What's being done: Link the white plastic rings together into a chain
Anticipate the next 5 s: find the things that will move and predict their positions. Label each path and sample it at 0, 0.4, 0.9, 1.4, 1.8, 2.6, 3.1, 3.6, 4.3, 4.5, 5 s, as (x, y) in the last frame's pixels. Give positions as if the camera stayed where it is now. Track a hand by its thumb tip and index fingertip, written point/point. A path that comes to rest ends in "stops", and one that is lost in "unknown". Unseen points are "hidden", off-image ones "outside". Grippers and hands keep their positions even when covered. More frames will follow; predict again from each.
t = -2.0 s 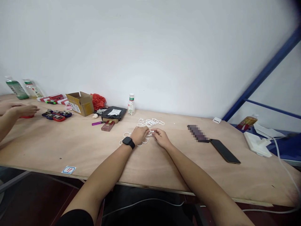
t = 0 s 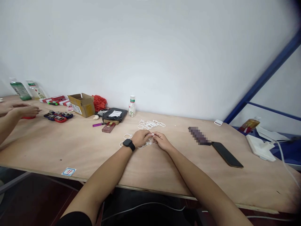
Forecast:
white plastic ring: (152, 134) (154, 135) (152, 135) (148, 139) (147, 139) hidden hidden hidden hidden hidden hidden
white plastic ring: hidden hidden hidden hidden hidden (155, 133) (158, 133) (155, 133) (156, 134) (156, 133) (150, 138)
left hand: (152, 134)/(151, 137) (154, 136)/(153, 138) (146, 133)/(145, 131) (144, 134)/(141, 134) (141, 134)/(142, 134) (150, 137)/(153, 136) (157, 139)/(155, 138) (154, 137)/(154, 136) (154, 137)/(156, 136) (153, 135)/(157, 135) (143, 133)/(144, 135)
right hand: (153, 135)/(150, 136) (156, 135)/(153, 135) (157, 136)/(152, 134) (150, 141)/(148, 139) (152, 137)/(150, 137) (155, 134)/(153, 128) (161, 131)/(161, 130) (156, 133)/(153, 133) (157, 134)/(155, 135) (158, 132)/(154, 132) (160, 132)/(157, 128)

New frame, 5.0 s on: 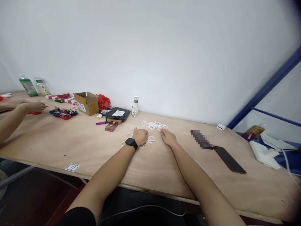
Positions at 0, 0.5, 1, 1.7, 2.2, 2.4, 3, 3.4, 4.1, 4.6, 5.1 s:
white plastic ring: (160, 129) (152, 133) (156, 136) (153, 137) hidden hidden hidden hidden hidden hidden hidden
white plastic ring: hidden hidden hidden hidden (163, 130) (162, 132) (157, 136) (157, 138) (156, 140) hidden hidden
white plastic ring: hidden hidden hidden hidden hidden hidden (167, 131) (167, 131) (163, 132) (155, 134) (157, 131)
left hand: (146, 134)/(146, 136) (152, 132)/(153, 132) (156, 135)/(155, 138) (152, 135)/(151, 136) (156, 138)/(150, 140) (155, 135)/(151, 138) (157, 136)/(155, 138) (158, 137)/(156, 139) (155, 139)/(152, 139) (154, 135)/(155, 133) (153, 132)/(153, 134)
right hand: (162, 133)/(160, 130) (156, 138)/(151, 138) (158, 136)/(154, 135) (161, 132)/(159, 125) (164, 132)/(164, 127) (163, 133)/(162, 128) (158, 136)/(155, 135) (159, 138)/(156, 138) (164, 137)/(163, 132) (158, 135)/(156, 133) (160, 133)/(159, 129)

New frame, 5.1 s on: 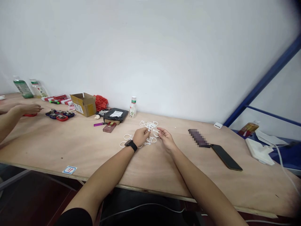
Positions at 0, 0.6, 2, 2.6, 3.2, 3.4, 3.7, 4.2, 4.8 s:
white plastic ring: (154, 131) (153, 134) (153, 134) (154, 135) (155, 136) (155, 136) (156, 137) (160, 140) (160, 140)
left hand: (151, 132)/(150, 134) (152, 134)/(152, 133) (154, 136)/(151, 137) (155, 138)/(152, 140) (155, 137)/(153, 138) (155, 138)/(153, 139) (156, 139)/(154, 140) (153, 136)/(150, 137) (153, 140)/(151, 139)
right hand: (158, 133)/(157, 129) (156, 135)/(154, 132) (156, 136)/(151, 134) (157, 137)/(152, 136) (157, 137)/(152, 135) (157, 137)/(153, 137) (158, 138)/(155, 138) (158, 129)/(157, 123) (159, 129)/(157, 127)

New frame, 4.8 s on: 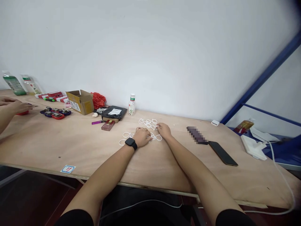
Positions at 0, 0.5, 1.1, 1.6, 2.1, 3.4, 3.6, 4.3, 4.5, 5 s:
white plastic ring: (157, 127) (162, 129) (158, 134) (158, 135) (156, 136) (156, 138) (160, 136) (156, 134) (156, 133) (154, 135)
left hand: (152, 138)/(150, 137) (151, 132)/(152, 130) (154, 135)/(156, 131) (156, 134)/(157, 132) (155, 134)/(156, 132) (148, 133)/(152, 132) (147, 133)/(151, 132) (155, 133)/(155, 132) (154, 132)/(154, 131) (150, 133)/(153, 133)
right hand: (158, 126)/(156, 125) (163, 129)/(162, 129) (159, 131)/(157, 131) (158, 133)/(157, 135) (158, 135)/(157, 137) (157, 137)/(156, 138) (160, 133)/(158, 131) (158, 133)/(157, 135) (156, 135)/(157, 139) (154, 137)/(155, 142)

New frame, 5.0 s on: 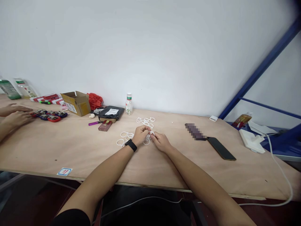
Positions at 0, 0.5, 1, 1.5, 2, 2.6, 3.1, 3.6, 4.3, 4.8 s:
white plastic ring: hidden hidden hidden hidden hidden hidden (147, 125) (152, 128) (152, 130) (151, 133)
left hand: (147, 131)/(150, 131) (147, 131)/(151, 130) (148, 132)/(149, 132) (149, 131)/(149, 124) (150, 131)/(150, 131) (152, 132)/(152, 133) (152, 140)/(153, 136) (149, 126)/(151, 123) (149, 128)/(149, 128) (148, 131)/(149, 131)
right hand: (151, 135)/(153, 140) (151, 136)/(152, 140) (154, 129)/(149, 126) (152, 128)/(150, 126) (151, 130)/(148, 129) (153, 132)/(150, 132) (148, 127)/(147, 124) (153, 131)/(153, 131) (154, 131)/(154, 134) (152, 134)/(152, 135)

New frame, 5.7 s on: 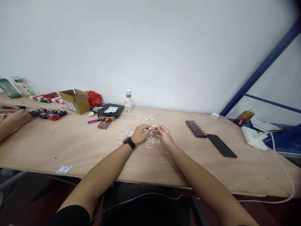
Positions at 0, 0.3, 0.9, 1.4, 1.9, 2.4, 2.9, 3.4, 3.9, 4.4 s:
white plastic ring: (152, 117) (152, 117) (152, 117) (152, 117) (152, 118) (156, 126) (156, 128) (154, 130) (151, 132) (153, 130)
left hand: (151, 129)/(153, 128) (152, 129)/(153, 127) (149, 128)/(151, 128) (148, 131)/(151, 129) (151, 132)/(150, 132) (151, 129)/(153, 126) (154, 129)/(154, 126) (150, 130)/(152, 129) (145, 128)/(149, 129) (150, 130)/(151, 129)
right hand: (157, 126)/(156, 129) (157, 127)/(156, 128) (154, 130)/(153, 131) (156, 126)/(155, 123) (152, 121)/(151, 116) (158, 127)/(157, 121) (158, 128)/(157, 123) (155, 130)/(154, 125) stops

